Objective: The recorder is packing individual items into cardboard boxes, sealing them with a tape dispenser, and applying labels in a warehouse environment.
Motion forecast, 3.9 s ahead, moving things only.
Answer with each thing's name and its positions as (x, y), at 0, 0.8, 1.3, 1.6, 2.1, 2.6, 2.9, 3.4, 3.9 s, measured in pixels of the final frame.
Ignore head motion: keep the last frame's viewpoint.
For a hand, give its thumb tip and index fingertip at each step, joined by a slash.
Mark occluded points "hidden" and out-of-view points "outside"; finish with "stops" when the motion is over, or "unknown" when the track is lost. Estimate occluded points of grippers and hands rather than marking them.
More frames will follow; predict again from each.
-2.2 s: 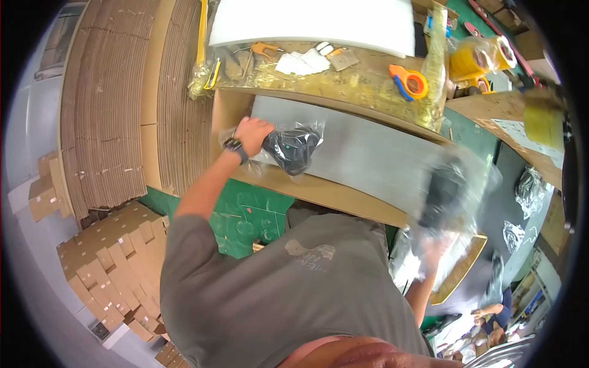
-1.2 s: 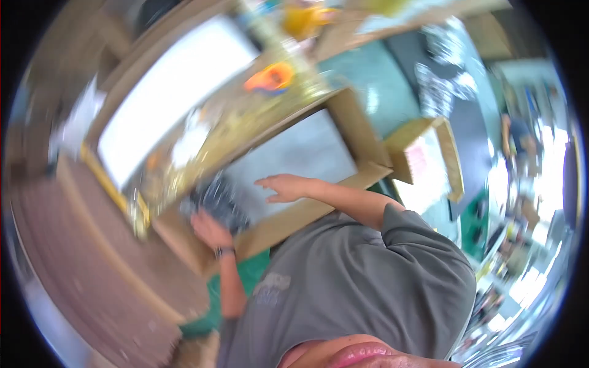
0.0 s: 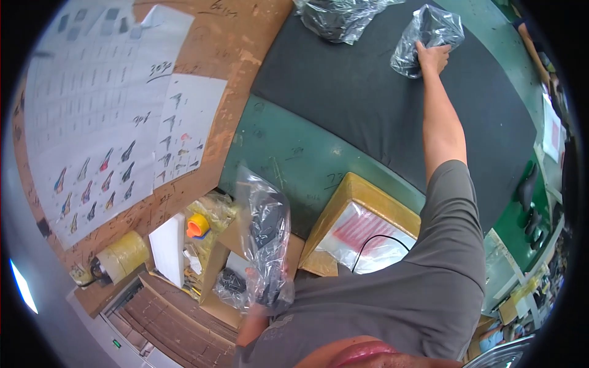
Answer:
black bicycle saddle in plastic bag: (267, 237) (251, 282) (246, 275) (250, 268) (242, 274) stops
black bicycle saddle in plastic bag: (426, 39) (279, 242) (258, 241) (260, 253) (242, 264) (248, 264) stops
black bicycle saddle in plastic bag: hidden hidden hidden hidden (317, 17) (300, 73) (279, 161) (259, 179) (270, 179)
black bicycle saddle in plastic bag: hidden hidden hidden hidden outside outside outside (280, 89) (275, 131)
left hand: (253, 266)/(279, 241) (237, 287)/(235, 281) (240, 275)/(230, 280) (249, 272)/(235, 277) (249, 274)/(223, 269) (248, 255)/(224, 245) (302, 194)/(264, 180) (282, 209)/(284, 198) (278, 187)/(278, 189)
right hand: (417, 42)/(453, 49) (316, 270)/(312, 249) (268, 265)/(266, 250) (275, 276)/(273, 268) (307, 82)/(300, 59) (326, 101)/(307, 77) outside (332, 101)/(337, 93) (330, 130)/(325, 112)

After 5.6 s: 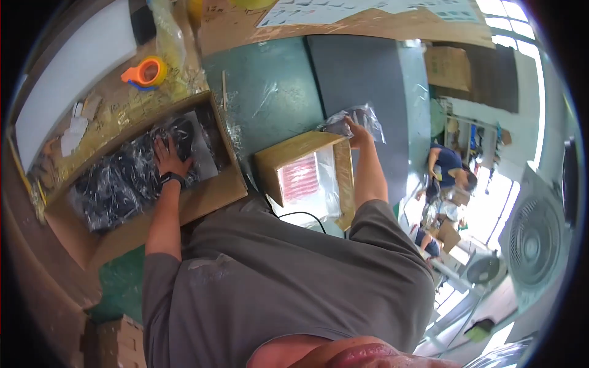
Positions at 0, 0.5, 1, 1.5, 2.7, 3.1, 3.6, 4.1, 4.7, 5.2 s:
black bicycle saddle in plastic bag: (183, 142) (184, 141) (179, 141) (151, 165) hidden hidden hidden hidden hidden hidden
black bicycle saddle in plastic bag: (355, 124) (359, 100) (216, 155) (196, 138) (190, 140) (190, 140) hidden hidden hidden hidden
long cardboard box: (147, 178) (147, 178) (147, 178) (147, 178) (139, 176) (132, 175) (139, 174) (143, 172) (135, 193) (128, 201)
orange and blue tape dispenser: (146, 73) (146, 73) (146, 73) (146, 73) (146, 73) (146, 73) (146, 73) (150, 67) (127, 175) (117, 170)
left hand: (192, 154)/(174, 129) (193, 155)/(173, 136) (193, 157)/(178, 133) (146, 188)/(131, 170) (92, 198)/(87, 199) (110, 229)/(88, 201) (113, 200)/(98, 215) (124, 186)/(112, 175) (134, 196)/(109, 162) (137, 196)/(110, 166)
right hand: (353, 126)/(367, 127) (373, 119)/(361, 113) (207, 137)/(215, 124) (188, 148)/(190, 121) (194, 157)/(211, 127) (210, 184)/(203, 150) (165, 161)/(159, 141) (152, 83)/(155, 81) (126, 164)/(135, 150) (107, 155)/(117, 151)

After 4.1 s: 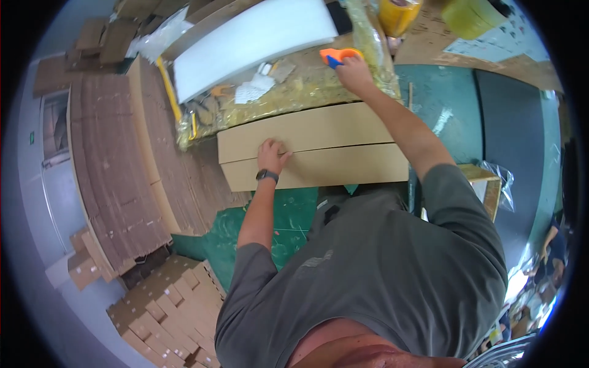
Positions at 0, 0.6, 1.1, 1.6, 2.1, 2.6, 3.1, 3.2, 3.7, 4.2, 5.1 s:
long cardboard box: (311, 149) (301, 164) (291, 168) (297, 154) (297, 154) (299, 153) (294, 173) (293, 175) (298, 162) (295, 155) (293, 161)
orange and blue tape dispenser: (341, 59) (311, 141) (301, 134) (320, 142) (316, 146) (321, 139) (306, 122) (309, 129) (302, 189) (302, 213) (227, 171)
left hand: (289, 154)/(280, 142) (297, 166)/(283, 128) (301, 167)/(284, 132) (299, 147)/(288, 118) (304, 121)/(311, 125) (288, 155)/(277, 116) (292, 192)/(279, 161) (293, 196)/(280, 167) (290, 162)/(276, 125) (281, 162)/(277, 152) (218, 160)/(220, 156)
right hand: (341, 73)/(344, 73) (312, 132)/(321, 124) (290, 120)/(300, 120) (336, 141)/(322, 135) (331, 144)/(317, 139) (334, 141)/(321, 137) (295, 110)/(308, 112) (293, 115)/(308, 115) (298, 190)/(309, 180) (301, 204)/(308, 196) (225, 182)/(224, 172)

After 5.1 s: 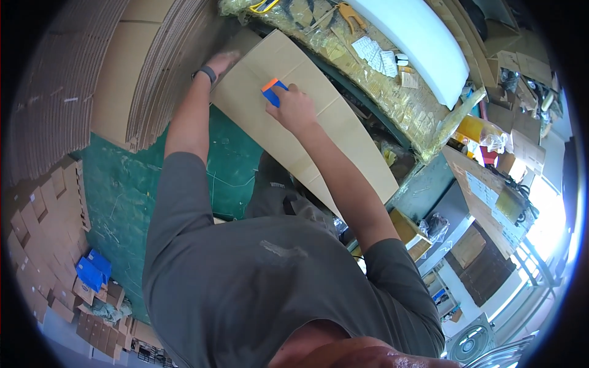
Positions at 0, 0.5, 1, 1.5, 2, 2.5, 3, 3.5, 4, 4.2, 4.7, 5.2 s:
long cardboard box: (302, 121) (304, 131) (313, 144) (304, 141) (311, 138) stops
orange and blue tape dispenser: (275, 93) (336, 165) (374, 214) (375, 199) (430, 119) stops
small white label: hidden hidden hidden hidden hidden (358, 43) (361, 133) (368, 224) (391, 231) (399, 236) (390, 235) (357, 208)
yellow label backing paper: hidden hidden hidden hidden hidden hidden hidden hidden (391, 227) (399, 234) (392, 233) (383, 151)
left hand: (227, 53)/(228, 50) (280, 68)/(262, 47) (362, 177)/(363, 157) (360, 175)/(360, 155) (367, 100)/(362, 100) (373, 52)/(367, 45) (357, 128)/(358, 125) (371, 220)/(370, 215) (387, 231)/(386, 223) (395, 240)/(391, 236) (387, 233)/(385, 232) (352, 218)/(353, 213)
right hand: (265, 104)/(270, 90) (341, 182)/(343, 166) (377, 226)/(379, 216) (379, 205)/(387, 198) (419, 139)/(430, 130) (361, 225)/(369, 213) (394, 206)/(400, 194) (380, 223)/(375, 223) (393, 239)/(392, 242) (397, 245)/(396, 247) (398, 236)/(397, 235) (379, 159)/(383, 158)

